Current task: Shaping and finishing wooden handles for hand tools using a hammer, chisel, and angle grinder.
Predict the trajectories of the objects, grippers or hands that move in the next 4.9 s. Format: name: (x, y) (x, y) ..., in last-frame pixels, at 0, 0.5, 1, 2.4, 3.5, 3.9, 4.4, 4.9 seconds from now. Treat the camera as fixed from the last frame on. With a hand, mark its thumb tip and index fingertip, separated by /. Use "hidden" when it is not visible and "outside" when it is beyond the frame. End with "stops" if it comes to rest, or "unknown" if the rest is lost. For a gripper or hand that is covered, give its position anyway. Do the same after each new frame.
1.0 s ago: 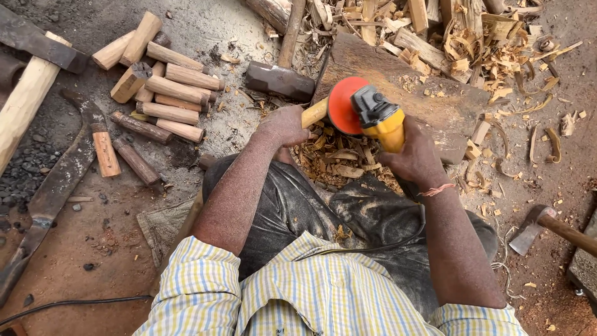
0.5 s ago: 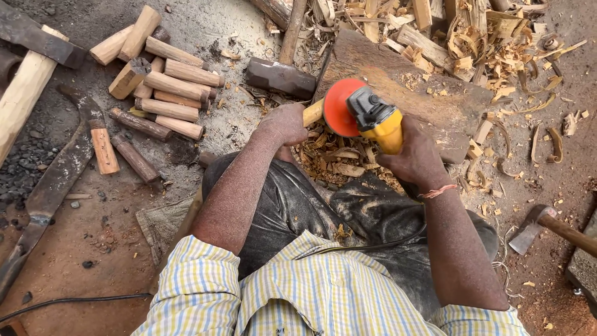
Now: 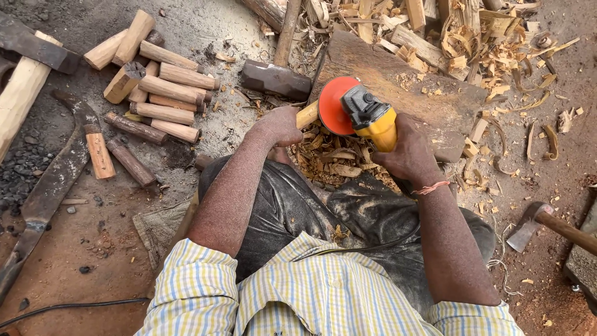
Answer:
yellow angle grinder with red disc: (369, 116) (385, 107) (388, 108) (393, 111) (395, 109) (384, 115) (378, 121) (372, 120)
right hand: (377, 157)/(394, 121) (386, 149)/(404, 116) (388, 151)/(405, 117) (391, 155)/(408, 123) (394, 152)/(412, 117) (388, 157)/(406, 124) (386, 161)/(402, 125) (383, 163)/(397, 126)

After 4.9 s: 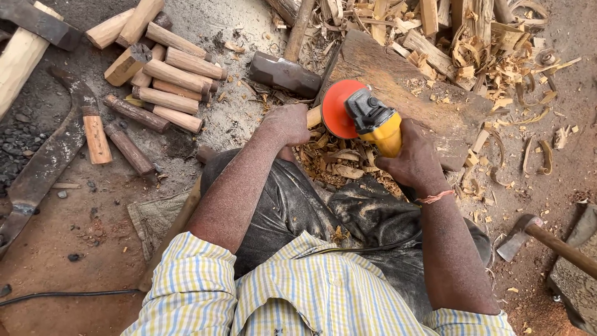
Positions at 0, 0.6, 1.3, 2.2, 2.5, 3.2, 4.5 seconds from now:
yellow angle grinder with red disc: (374, 119) (399, 114) (391, 119) (403, 112) (394, 111) (382, 119) (403, 110)
left hand: (301, 138)/(298, 120) (303, 141)/(302, 120) (309, 140)/(304, 121) (309, 145)/(301, 125) (309, 149)/(302, 124) (307, 142)/(305, 122) (311, 146)/(306, 127)
right hand: (381, 163)/(398, 127) (395, 156)/(414, 129) (388, 164)/(409, 132) (400, 156)/(418, 124) (393, 157)/(412, 125) (388, 162)/(406, 130) (397, 155)/(417, 123)

